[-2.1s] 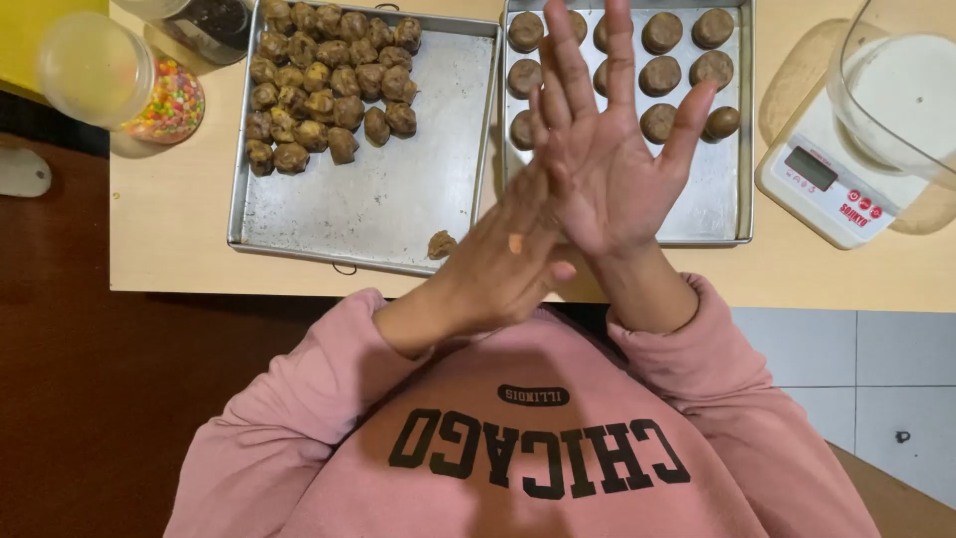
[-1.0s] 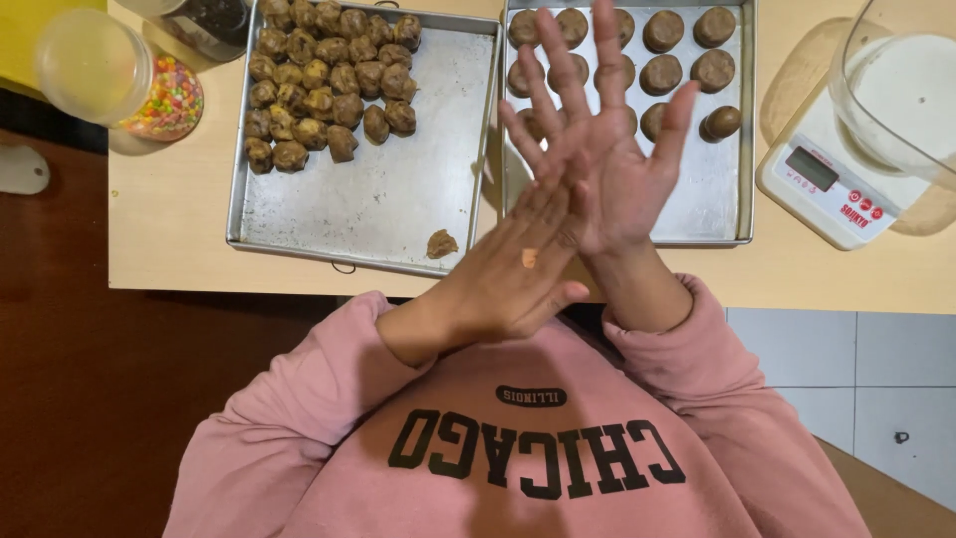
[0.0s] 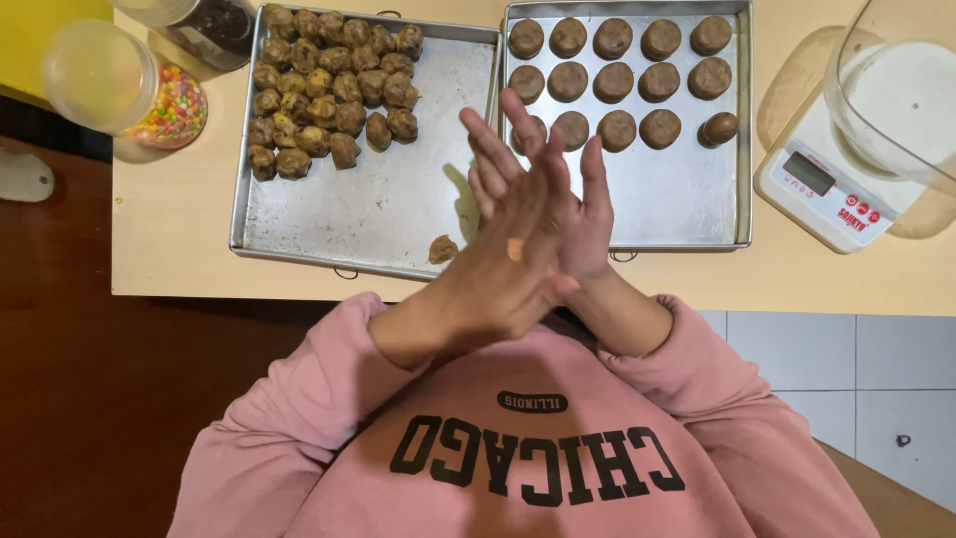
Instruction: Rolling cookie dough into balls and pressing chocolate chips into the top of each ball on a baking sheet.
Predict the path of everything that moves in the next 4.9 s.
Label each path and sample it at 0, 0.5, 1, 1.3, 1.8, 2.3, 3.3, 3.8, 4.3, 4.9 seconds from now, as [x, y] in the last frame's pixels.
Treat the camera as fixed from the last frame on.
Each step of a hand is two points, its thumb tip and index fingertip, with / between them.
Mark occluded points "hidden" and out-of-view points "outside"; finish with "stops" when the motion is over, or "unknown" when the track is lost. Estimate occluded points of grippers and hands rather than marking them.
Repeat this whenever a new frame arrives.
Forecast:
smooth cookie dough ball: hidden [560, 197] [542, 185] [531, 177] [616, 108] [555, 144] [524, 181] stops
rough cookie dough lump: [402, 126] [402, 126] [402, 126] [402, 126] [402, 126] [402, 126] [402, 126] [406, 127] [410, 96] [415, 112]
left hand: [588, 273]/[560, 158] [597, 300]/[602, 212] [577, 261]/[548, 176] [554, 195]/[530, 74] [388, 56]/[400, 27] [393, 65]/[406, 43] [414, 85]/[402, 67] [397, 144]/[407, 124] [400, 108]/[411, 63] [443, 128]/[427, 86]
right hand: [598, 138]/[508, 94] [673, 96]/[597, 28] [680, 111]/[608, 34] [554, 140]/[538, 145] [590, 117]/[602, 85] [543, 159]/[548, 117] [518, 195]/[518, 166] [561, 137]/[568, 101] [584, 123]/[576, 121] [713, 157]/[742, 120]

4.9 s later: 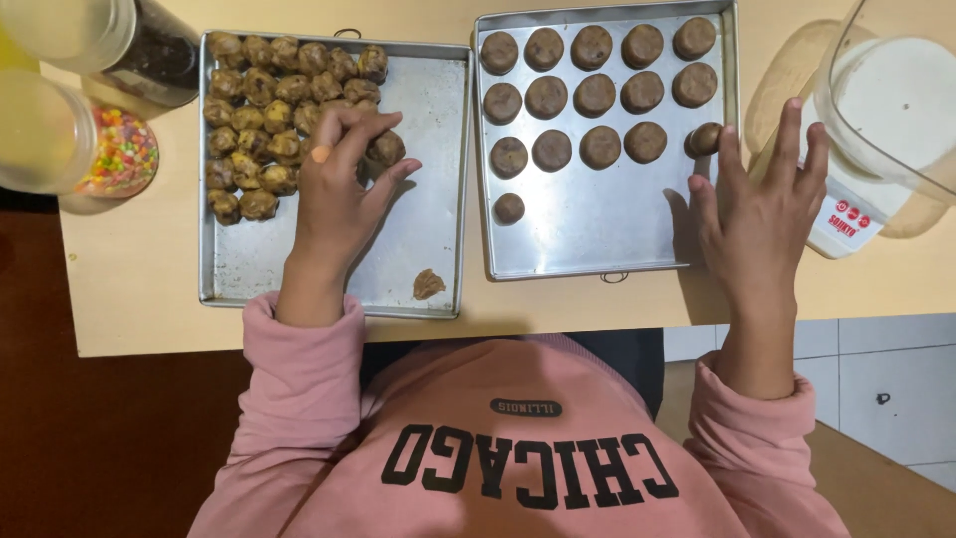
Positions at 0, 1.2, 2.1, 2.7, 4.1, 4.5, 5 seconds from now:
left hand: [417, 160]/[396, 119] [419, 161]/[405, 125] [418, 162]/[405, 128] [422, 164]/[409, 131] [421, 173]/[413, 142] stops
right hand: [699, 171]/[728, 131] [680, 170]/[702, 123] [686, 148]/[698, 104] [685, 183]/[708, 135] [504, 260]/[501, 196] [511, 244]/[511, 181] [496, 263]/[490, 205]

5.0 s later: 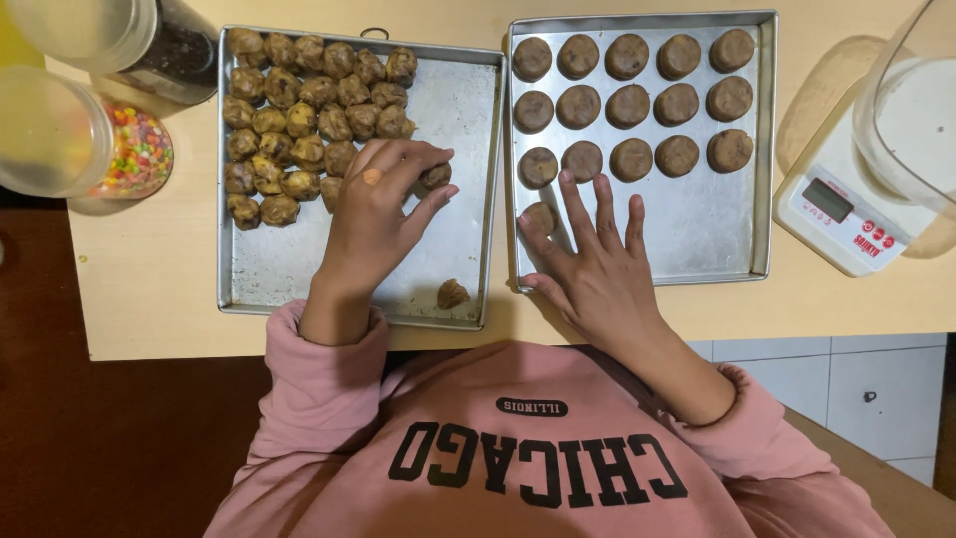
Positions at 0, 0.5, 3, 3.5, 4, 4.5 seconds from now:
smooth cookie dough ball: [538, 220] [541, 223] [552, 242] hidden hidden hidden
rough cookie dough lump: [435, 175] [436, 175] [439, 196] stops
clear jar of chocolate chips: [157, 48] [157, 48] hidden [600, 309] [558, 298] [535, 286]
translucent round jar lid: [84, 22] [84, 22] hidden [586, 272] [553, 250] [593, 247]
right hand: [523, 275]/[519, 217] [547, 278]/[549, 222] [595, 265]/[637, 204] [579, 306]/[594, 233] [521, 359]/[637, 228] [560, 346]/[600, 205]

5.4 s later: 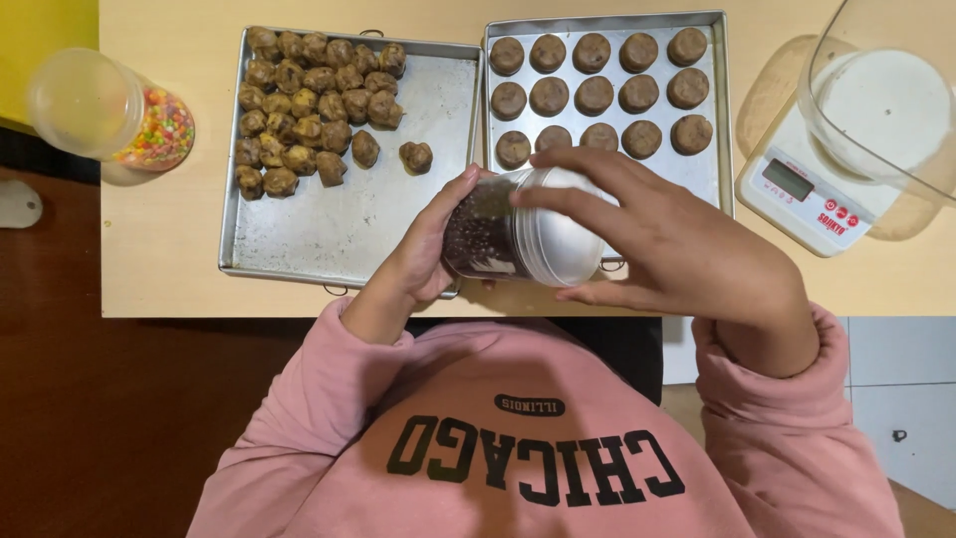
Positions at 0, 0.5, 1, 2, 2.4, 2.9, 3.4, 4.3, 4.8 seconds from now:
clear jar of chocolate chips: [500, 226] [478, 191] [482, 183] [482, 186] [467, 174] [472, 164] [416, 163] [87, 248] [132, 204]
translucent round jar lid: [563, 227] [576, 210] [555, 206] [549, 206] [546, 205] [550, 205] [574, 195] [647, 192] [627, 188]
left hand: [473, 167]/[502, 185] [435, 128]/[469, 147] [455, 114]/[450, 140] [451, 120]/[455, 144] [433, 115]/[444, 137] [414, 119]/[459, 126] [368, 216]/[445, 135] [146, 243]/outside [181, 223]/[17, 256]
right hand: [551, 292]/[528, 190] [625, 235]/[600, 146] [607, 205]/[561, 149] [599, 192]/[552, 152] [596, 192]/[548, 147] [608, 183]/[542, 150] [627, 174]/[573, 133] [685, 163]/[650, 148] [668, 152]/[637, 143]

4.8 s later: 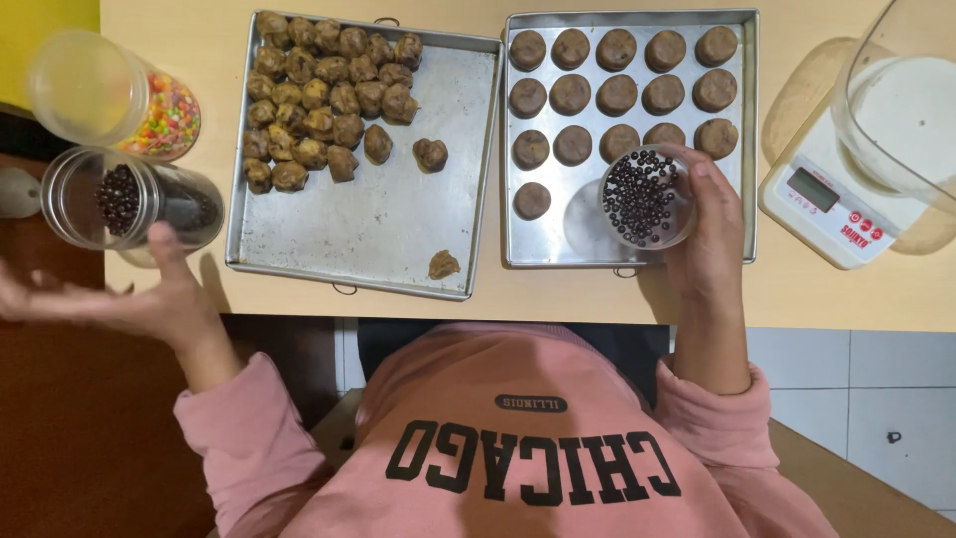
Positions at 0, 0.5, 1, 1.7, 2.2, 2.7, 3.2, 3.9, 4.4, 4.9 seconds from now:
translucent round jar lid: [648, 197] [532, 212] [518, 206] [504, 202] [442, 71] [425, 71] stops
left hand: [185, 222]/[15, 257] [557, 291]/[517, 138] [543, 262]/[499, 131] [527, 254]/[489, 124] [484, 137]/outside [469, 123]/outside [470, 127]/outside stops
right hand: [695, 163]/[661, 150] [566, 177]/[546, 158] [521, 211]/[517, 175] [493, 211]/[498, 206] [551, 1]/[548, 9] [539, 39]/[538, 37] [543, 41]/[539, 39] [544, 42]/[543, 45] [544, 39]/[548, 44] [540, 43]/[534, 41]

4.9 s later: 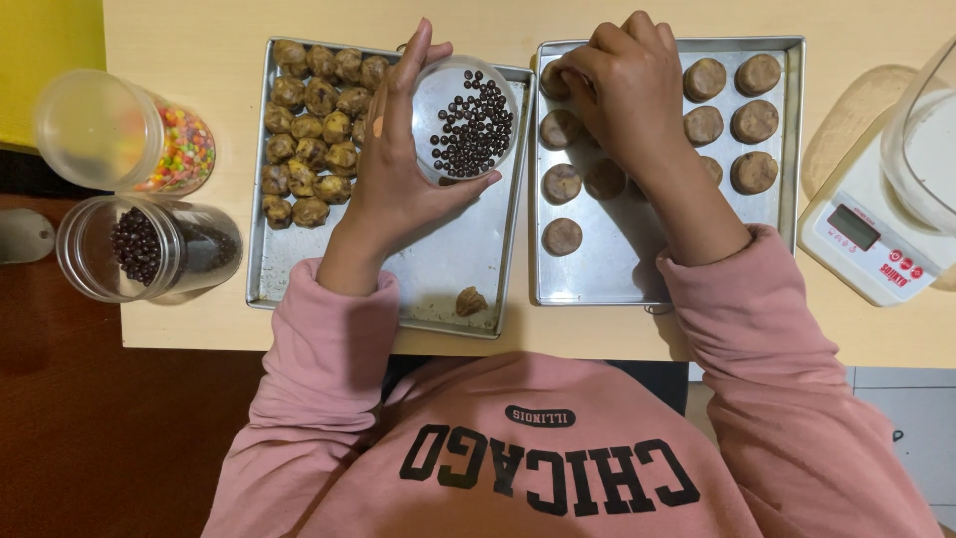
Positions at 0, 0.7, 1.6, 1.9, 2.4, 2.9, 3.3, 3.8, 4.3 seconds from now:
translucent round jar lid: [463, 120] [471, 126] [479, 135] stops
left hand: [501, 168]/[418, 32] [508, 178]/[431, 36] [519, 191]/[444, 46] stops
right hand: [569, 68]/[564, 66] [547, 70]/[549, 61] [590, 58]/[585, 47] [578, 58]/[576, 49] [587, 57]/[568, 64] [597, 62]/[569, 64] stops

